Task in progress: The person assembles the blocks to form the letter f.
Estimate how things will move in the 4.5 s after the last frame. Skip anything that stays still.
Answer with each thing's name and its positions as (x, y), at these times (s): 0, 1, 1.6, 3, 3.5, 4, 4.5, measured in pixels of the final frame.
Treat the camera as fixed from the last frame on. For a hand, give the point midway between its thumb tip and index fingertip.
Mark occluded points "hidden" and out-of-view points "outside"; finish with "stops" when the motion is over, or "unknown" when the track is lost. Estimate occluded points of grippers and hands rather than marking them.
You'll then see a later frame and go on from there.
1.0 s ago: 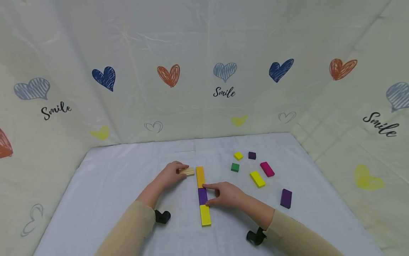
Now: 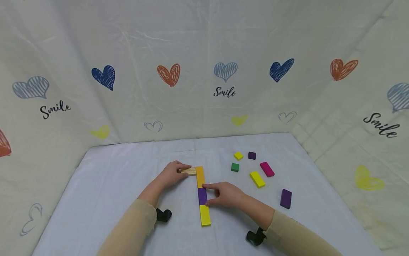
dark purple rectangular block: (286, 199) (286, 199) (286, 199) (287, 197) (286, 194) (287, 191) (281, 181)
right hand: (209, 196) (212, 192) (239, 184) (284, 196) (287, 194) (291, 189) (285, 182)

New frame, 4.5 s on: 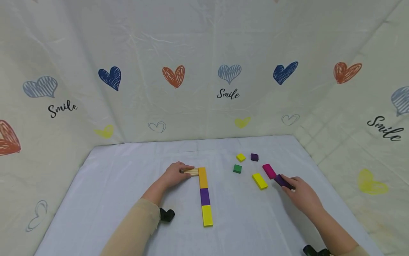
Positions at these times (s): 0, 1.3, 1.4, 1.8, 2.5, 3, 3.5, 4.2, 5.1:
dark purple rectangular block: (284, 183) (224, 170) (222, 170) (216, 171) stops
right hand: (288, 184) (230, 172) (228, 172) (221, 172) (218, 171) (218, 171) (218, 169) (238, 171) (263, 177)

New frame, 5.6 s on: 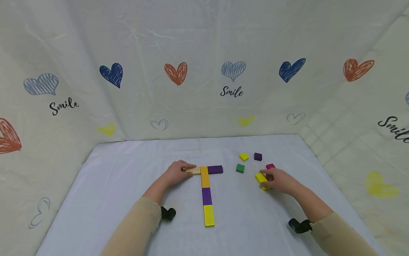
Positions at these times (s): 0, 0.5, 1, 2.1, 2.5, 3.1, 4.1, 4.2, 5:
yellow rectangular block: (263, 181) (263, 180) (263, 179) (227, 160) (213, 155) (205, 158) stops
right hand: (266, 180) (266, 180) (267, 174) (232, 155) (217, 150) (210, 153) (209, 155) (208, 156) (207, 160)

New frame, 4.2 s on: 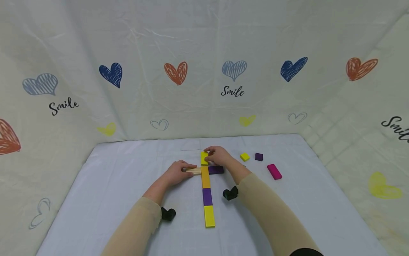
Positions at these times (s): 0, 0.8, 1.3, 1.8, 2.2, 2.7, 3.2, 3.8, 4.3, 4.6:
right hand: (209, 156) (207, 160) (208, 159) (208, 159) (208, 158) (214, 156) (237, 158) (272, 166) (278, 169) (279, 170)

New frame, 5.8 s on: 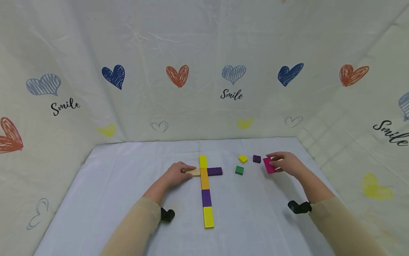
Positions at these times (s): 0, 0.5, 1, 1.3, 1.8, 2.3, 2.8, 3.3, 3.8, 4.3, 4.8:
magenta rectangular block: (269, 166) (254, 157) (231, 152) (221, 149) (210, 149) (206, 148) stops
right hand: (274, 160) (259, 152) (236, 147) (225, 144) (216, 144) (212, 143) (211, 146) stops

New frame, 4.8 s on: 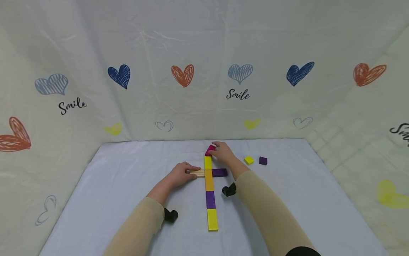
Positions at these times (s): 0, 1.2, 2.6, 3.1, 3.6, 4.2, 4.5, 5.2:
small green square block: (245, 172) (245, 172) (244, 170) (242, 162) (235, 152) (224, 148) (221, 147) (219, 145)
right hand: (216, 148) (242, 160) (249, 171) (248, 162) (240, 153) (229, 148) (226, 146) (224, 146)

